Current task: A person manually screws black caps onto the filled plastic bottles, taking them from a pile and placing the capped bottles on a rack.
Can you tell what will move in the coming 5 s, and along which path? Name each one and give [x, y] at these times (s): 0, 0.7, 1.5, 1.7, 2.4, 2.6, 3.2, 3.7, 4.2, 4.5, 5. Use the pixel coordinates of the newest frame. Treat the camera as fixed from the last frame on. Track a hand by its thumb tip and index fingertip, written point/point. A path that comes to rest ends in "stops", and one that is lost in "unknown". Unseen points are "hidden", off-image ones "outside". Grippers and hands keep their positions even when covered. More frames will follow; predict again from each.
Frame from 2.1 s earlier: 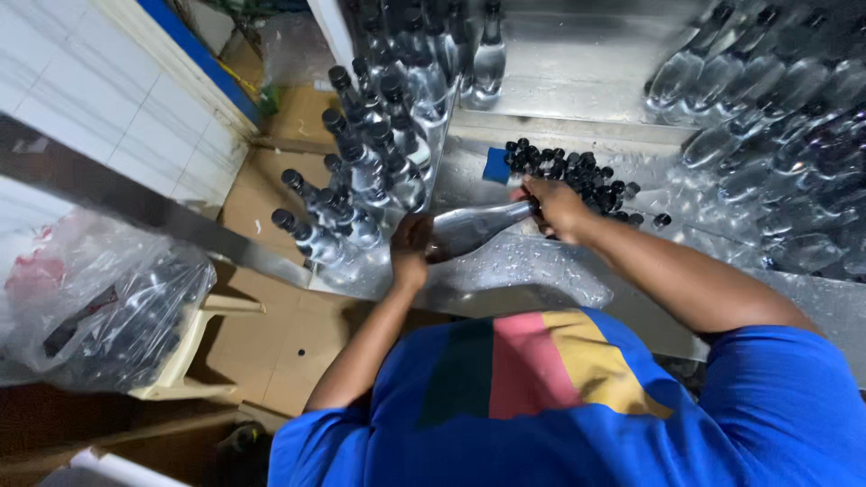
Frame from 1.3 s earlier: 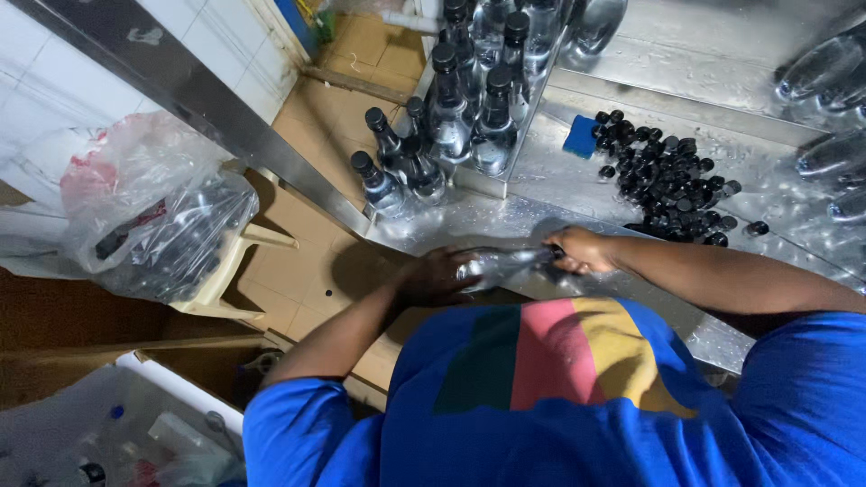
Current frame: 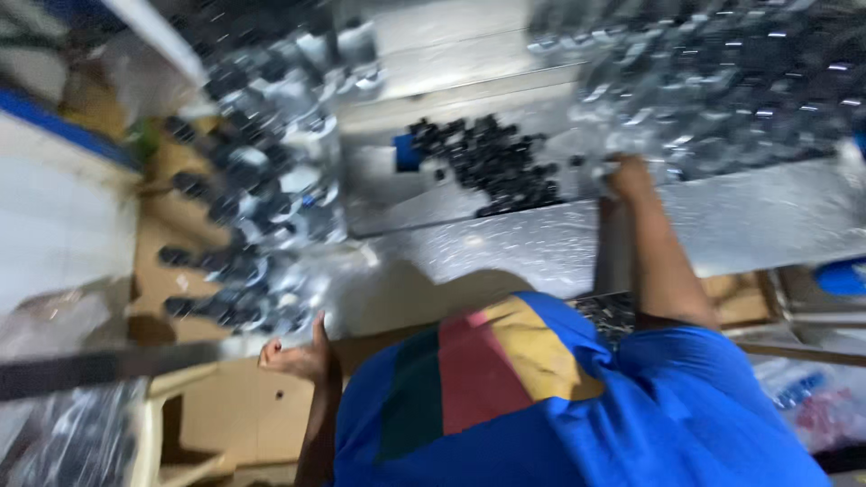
clear plastic bottle with black cap: hidden [695, 80] [489, 227] [458, 256] [395, 282] [386, 298] [235, 362] [230, 349] stops
clear plastic bottle with black cap: hidden hidden hidden hidden hidden hidden hidden hidden hidden [734, 148] [660, 151]
left hand: [326, 308]/[260, 337] [460, 237]/[443, 221] [438, 224]/[449, 231] [419, 249]/[413, 243] [345, 277]/[356, 283] [377, 323]/[362, 300] [278, 344]/[221, 350] [283, 342]/[208, 372] [384, 286]/[367, 281] [439, 242]/[427, 232] [418, 249]/[409, 240]
right hand: [593, 164]/[593, 153] [687, 40]/[703, 24] [535, 174]/[533, 166] [500, 202]/[488, 204] [444, 245]/[456, 241] [425, 255]/[442, 273] [224, 382]/[252, 352] [423, 191]/[432, 194] [704, 94]/[707, 78] [746, 110]/[748, 102] [657, 132]/[668, 118]

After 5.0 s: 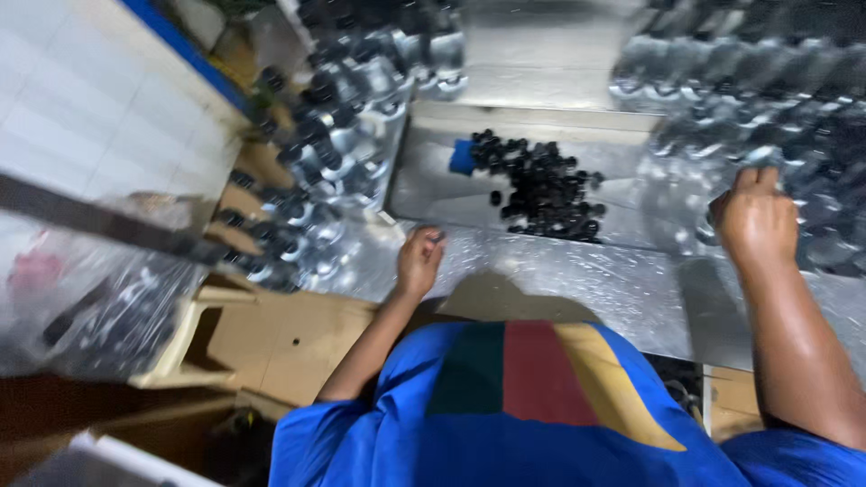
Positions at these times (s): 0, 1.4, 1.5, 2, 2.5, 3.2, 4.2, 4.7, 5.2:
clear plastic bottle with black cap: [724, 216] [382, 279] [383, 269] [363, 257] [375, 279] [371, 229] [344, 222] stops
clear plastic bottle with black cap: hidden hidden hidden hidden hidden hidden [691, 119] [595, 178] [432, 252]
left hand: [450, 237]/[445, 227] [352, 254]/[361, 260] [352, 250]/[356, 255] [331, 248]/[345, 259] [376, 301]/[349, 285] [366, 241]/[363, 231] [450, 244]/[441, 231] [453, 228]/[454, 228] [403, 239]/[397, 237]
right hand: [726, 197]/[743, 185] [426, 267]/[438, 250] [432, 250]/[439, 244] [400, 231]/[412, 227] [435, 239]/[440, 259] [375, 215]/[383, 193] [724, 63]/[734, 47] [640, 155]/[640, 136] [496, 225]/[485, 219]

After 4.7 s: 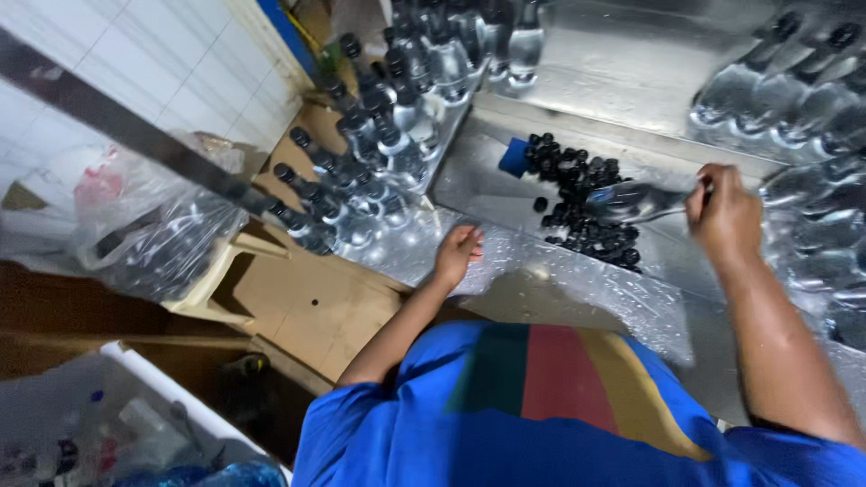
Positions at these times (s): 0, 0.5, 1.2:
clear plastic bottle with black cap: [639, 203] [458, 247] [408, 255]
left hand: [483, 227]/[484, 228] [432, 229]/[426, 226] [378, 238]/[383, 241]
right hand: [691, 187]/[696, 168] [526, 232]/[516, 225] [448, 254]/[462, 247]

